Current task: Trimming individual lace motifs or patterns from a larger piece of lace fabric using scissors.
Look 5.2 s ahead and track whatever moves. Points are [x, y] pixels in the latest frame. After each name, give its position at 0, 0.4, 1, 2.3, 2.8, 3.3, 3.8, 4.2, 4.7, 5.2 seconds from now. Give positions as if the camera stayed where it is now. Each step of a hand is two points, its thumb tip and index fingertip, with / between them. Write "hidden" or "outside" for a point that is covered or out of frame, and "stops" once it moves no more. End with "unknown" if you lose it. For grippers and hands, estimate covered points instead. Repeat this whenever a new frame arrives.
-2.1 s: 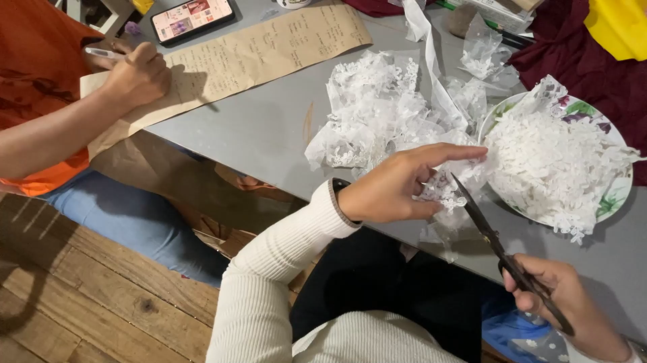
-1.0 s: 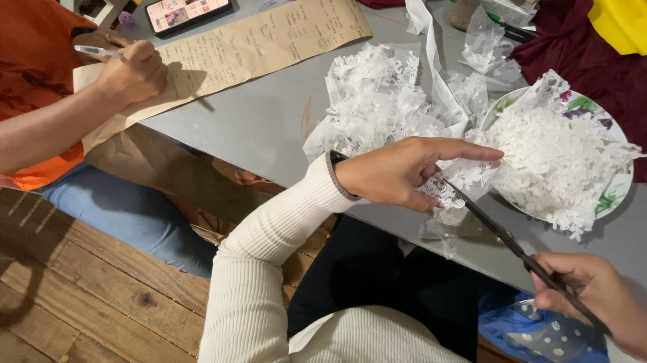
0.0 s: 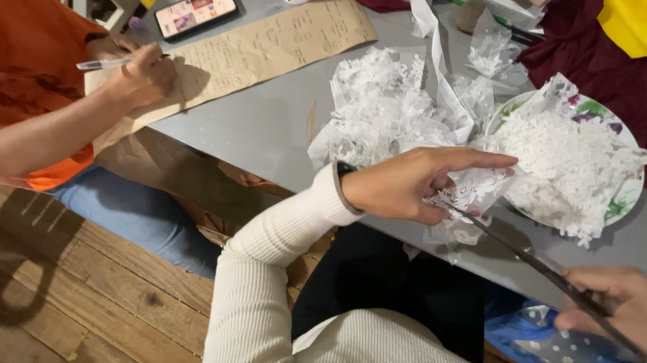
large black scissors: [530, 259] [500, 266] [485, 261] [490, 257] [508, 243] [543, 241] [524, 258] [518, 247] [509, 242] [508, 243]
small piece of white lace: [471, 192] [477, 178] [483, 176] [484, 186] [455, 175] [437, 168] [440, 172] [443, 173] [440, 184] [442, 185]
left hand: [449, 209]/[511, 165] [462, 205]/[502, 143] [474, 205]/[496, 133] [471, 214]/[504, 149] [422, 166]/[446, 173] [436, 162]/[441, 132] [449, 181]/[422, 134] [461, 198]/[443, 159] [464, 204]/[450, 165] [465, 205]/[451, 161]
right hand: [548, 317]/[580, 316] [492, 311]/[509, 313] [465, 297]/[479, 306] [481, 296]/[487, 307] [482, 288]/[531, 291] [542, 300]/[586, 281] [498, 297]/[556, 318] [486, 286]/[548, 301] [477, 282]/[535, 292] [480, 288]/[532, 296]

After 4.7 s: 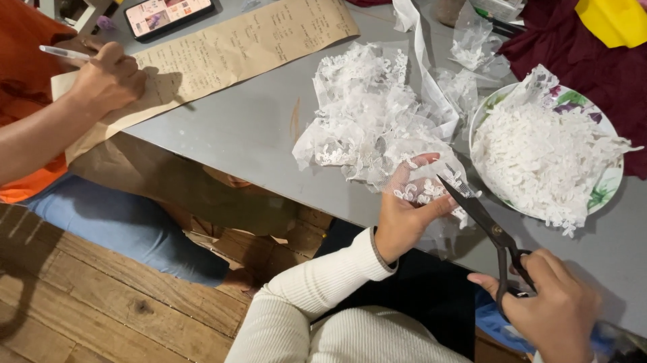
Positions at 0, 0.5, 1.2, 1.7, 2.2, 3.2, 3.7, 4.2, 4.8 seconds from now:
large black scissors: [499, 235] [499, 236] [513, 241] [532, 232] [525, 226] [513, 229] [502, 229] [511, 232] [518, 240]
small piece of white lace: [430, 182] [432, 182] [437, 183] [449, 185] [438, 206] [446, 195] [442, 192] [441, 187] [452, 184]
left hand: [455, 201]/[439, 161] [456, 201]/[440, 157] [458, 202]/[441, 148] [383, 166]/[362, 132] [445, 205]/[409, 214] [451, 204]/[448, 177] [446, 202]/[439, 153] [456, 207]/[455, 150] [460, 206]/[475, 133]
right hand: [469, 277]/[527, 284] [472, 283]/[524, 288] [493, 288]/[557, 297] [518, 282]/[562, 272] [572, 244]/[585, 235] [495, 272]/[546, 267] [475, 270]/[534, 279] [496, 279]/[552, 291] [513, 276]/[536, 285]

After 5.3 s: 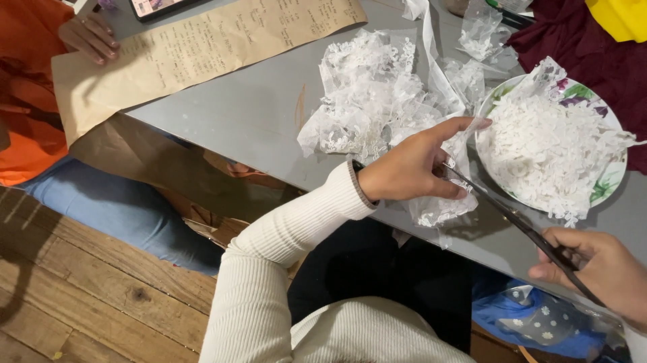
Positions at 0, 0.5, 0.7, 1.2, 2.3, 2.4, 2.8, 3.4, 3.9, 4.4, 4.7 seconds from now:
large black scissors: [526, 229] [522, 220] [521, 217] [521, 231] [514, 236] [513, 234] [520, 229] [496, 215] [490, 211] [490, 212] [495, 214]
small piece of white lace: [449, 179] [457, 164] [460, 166] [460, 181] [458, 179] [459, 176] [458, 161] [456, 164] [448, 162] stops
left hand: [466, 197]/[488, 124] [471, 196]/[430, 103] [470, 190]/[465, 134] [457, 196]/[496, 152] [442, 199]/[497, 163] [451, 193]/[497, 152] [463, 161]/[472, 132] [461, 161]/[456, 131] [457, 162]/[445, 129] [454, 161]/[444, 130] [463, 160]/[459, 129]
right hand: [525, 268]/[550, 271] [523, 256]/[541, 266] [525, 250]/[544, 264] [522, 274]/[541, 274] [524, 286]/[547, 283] [513, 281]/[531, 280] [500, 275]/[539, 282] [459, 246]/[510, 271] [453, 240]/[500, 271] [455, 241]/[500, 274] [466, 255]/[516, 278]

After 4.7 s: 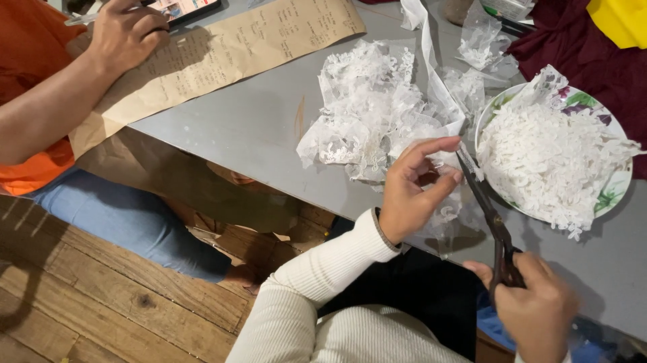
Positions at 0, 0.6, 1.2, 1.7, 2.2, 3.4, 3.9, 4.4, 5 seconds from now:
large black scissors: [496, 225] [512, 240] [530, 253] [514, 237] [475, 229] [480, 233] [498, 236] [505, 239] [466, 240]
small piece of white lace: [448, 177] [454, 185] [456, 185] [450, 169] [439, 160] [434, 168] [438, 173] [445, 171] [444, 169]
left hand: [461, 172]/[457, 141] [467, 186]/[486, 142] [456, 195]/[504, 155] [429, 159]/[443, 118] [445, 169]/[438, 143] [444, 178]/[430, 131] [449, 176]/[433, 115] [456, 177]/[438, 111] [458, 181]/[421, 136]
right hand: [467, 267]/[518, 290] [509, 275]/[531, 293] [531, 295]/[555, 308] [516, 280]/[517, 292] [479, 261]/[479, 285] [489, 274]/[483, 285] [495, 282]/[511, 286] [499, 288]/[525, 294] [456, 273]/[459, 287]

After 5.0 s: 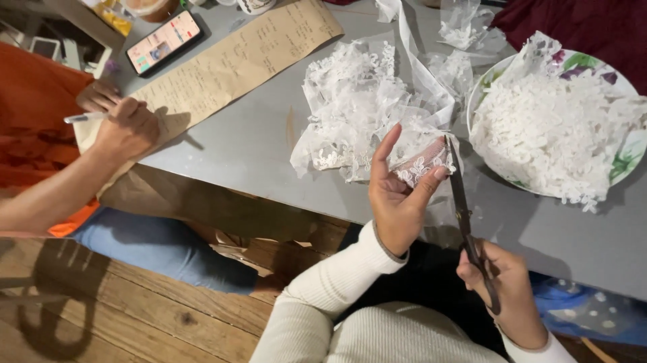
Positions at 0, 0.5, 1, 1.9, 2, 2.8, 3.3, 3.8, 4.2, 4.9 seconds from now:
large black scissors: [466, 227] [454, 226] [454, 227] [476, 237] [475, 232] [513, 241] [518, 241] [518, 237] [525, 241] [540, 246]
small piece of white lace: [425, 161] [422, 168] [419, 170] [421, 174] [420, 172] [424, 168] [435, 179] [433, 182] [436, 179] [438, 180]
left hand: [439, 171]/[398, 131] [431, 170]/[392, 137] [427, 174]/[388, 139] [436, 179]/[403, 130] [436, 179]/[402, 128] [431, 178]/[430, 118] [444, 204]/[454, 139] [436, 205]/[459, 142] [436, 209]/[465, 147] [432, 210]/[476, 155]
right hand: [459, 263]/[467, 276] [448, 261]/[456, 278] [456, 263]/[458, 282] [474, 269]/[482, 289] [474, 267]/[481, 285] [521, 286]/[524, 296] [535, 292]/[534, 292] [527, 281]/[545, 287] [538, 291]/[557, 292] [561, 299]/[580, 295]

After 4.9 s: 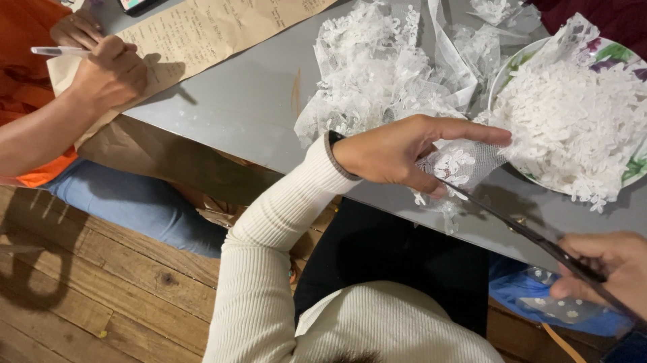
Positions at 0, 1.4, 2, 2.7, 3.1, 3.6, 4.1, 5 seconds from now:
large black scissors: [536, 239] [491, 238] [487, 235] [480, 227] [496, 236] [511, 246] [522, 249] [534, 254]
small piece of white lace: [458, 163] [463, 165] [461, 165] [463, 156] [468, 165] [466, 178] [471, 179] [470, 188]
left hand: [445, 195]/[505, 140] [469, 184]/[484, 122] [472, 185]/[479, 128] [471, 177]/[450, 129] [477, 186]/[470, 126] [466, 197]/[497, 127] [464, 203]/[516, 133] [451, 207]/[517, 159]
right hand: [550, 292]/[568, 290] [500, 286]/[489, 275] [482, 278]/[486, 283] [460, 265]/[469, 274] [484, 280]/[493, 288] [510, 299]/[518, 302] [525, 303]/[538, 302] [546, 306]/[558, 310]

